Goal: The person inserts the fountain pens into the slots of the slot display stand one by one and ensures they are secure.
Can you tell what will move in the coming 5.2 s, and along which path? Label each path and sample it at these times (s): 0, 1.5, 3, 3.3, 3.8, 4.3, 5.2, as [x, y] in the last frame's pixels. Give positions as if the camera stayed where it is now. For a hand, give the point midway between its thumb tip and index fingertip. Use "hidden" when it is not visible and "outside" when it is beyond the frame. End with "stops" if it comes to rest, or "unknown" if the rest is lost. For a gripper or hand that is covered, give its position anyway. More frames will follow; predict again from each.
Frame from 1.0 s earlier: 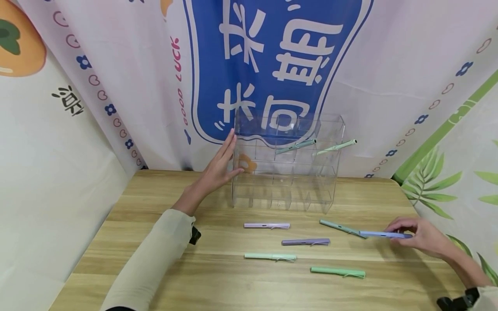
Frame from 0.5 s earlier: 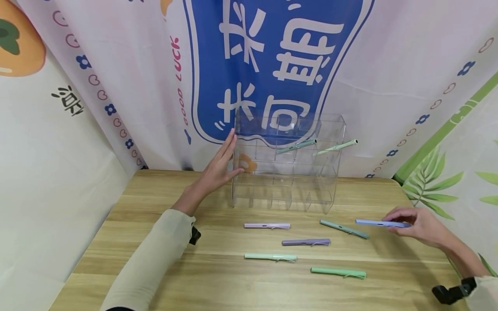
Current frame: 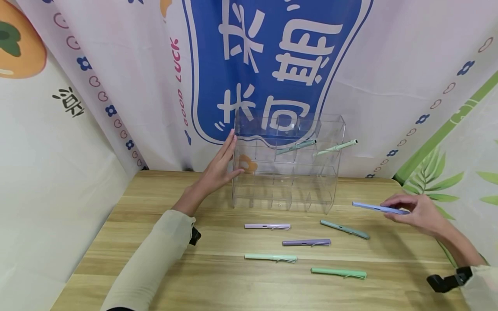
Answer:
blue fountain pen: [381, 208] [364, 171] [338, 167] [338, 167] [337, 168] [335, 169] [332, 171]
right hand: [375, 211] [361, 174] [334, 167] stops

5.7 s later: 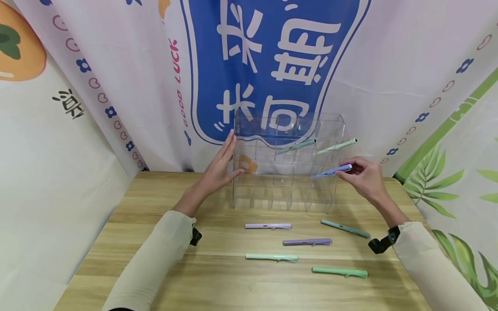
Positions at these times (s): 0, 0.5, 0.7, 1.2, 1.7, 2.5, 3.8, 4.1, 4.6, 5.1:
teal fountain pen: [345, 228] [345, 228] [345, 228] [345, 228] [345, 228] [345, 228] [345, 229] [345, 228] [347, 223] [348, 218]
right hand: [331, 169] [340, 174] [343, 178] [345, 193] [346, 209] [346, 226] [342, 232] [343, 231] [345, 226] [347, 221]

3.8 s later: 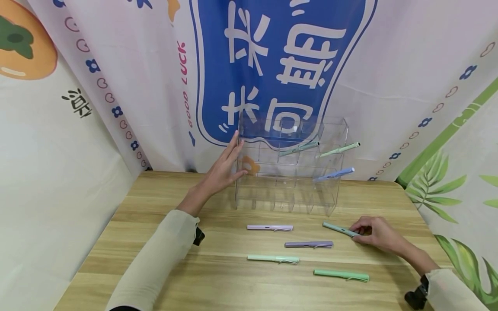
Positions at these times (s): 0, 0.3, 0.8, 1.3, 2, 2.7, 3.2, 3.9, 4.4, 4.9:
teal fountain pen: [347, 232] [347, 231] [349, 226] [351, 221] [350, 212] [349, 203] [344, 192] [332, 174] [325, 169] [317, 166]
right hand: [344, 235] [345, 234] [347, 229] [349, 224] [350, 216] [348, 206] [344, 195] [332, 177] [324, 171] [316, 167]

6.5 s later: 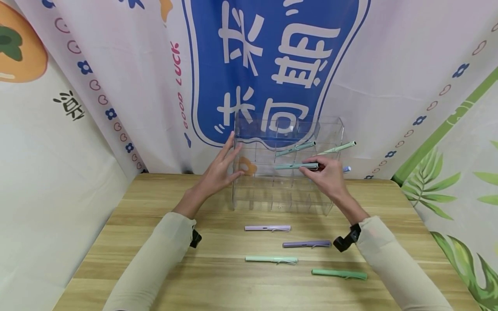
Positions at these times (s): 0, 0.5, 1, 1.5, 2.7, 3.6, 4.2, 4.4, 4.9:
right hand: [294, 165] [294, 165] [290, 167] [288, 168] [289, 171] [298, 171] [314, 174] [319, 177] [326, 190]

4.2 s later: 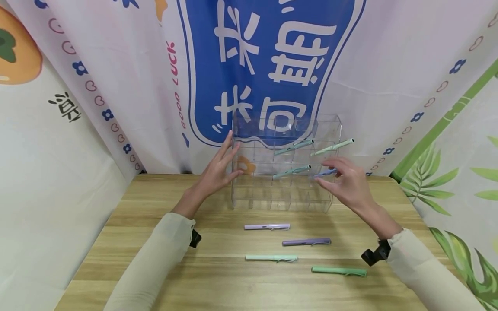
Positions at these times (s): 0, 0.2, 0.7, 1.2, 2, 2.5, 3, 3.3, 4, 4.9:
green fountain pen: [339, 270] [339, 270] [339, 270] [339, 270] [339, 270] [339, 270] [339, 270] [339, 270] [339, 272] [337, 260]
right hand: [312, 172] [317, 176] [324, 188] [329, 211] [336, 254] [337, 268] [336, 273] [335, 273] [334, 274] [333, 260]

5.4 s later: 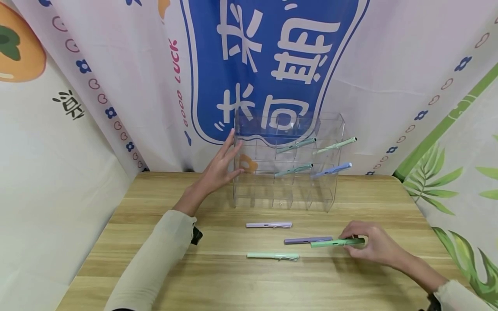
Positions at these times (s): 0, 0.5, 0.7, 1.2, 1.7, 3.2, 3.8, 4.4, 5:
green fountain pen: [337, 243] [332, 226] [330, 220] [327, 208] [321, 194] [292, 164] [274, 162] [262, 165] [260, 166]
right hand: [334, 244] [330, 227] [328, 222] [324, 210] [320, 195] [291, 166] [274, 162] [263, 165] [257, 164]

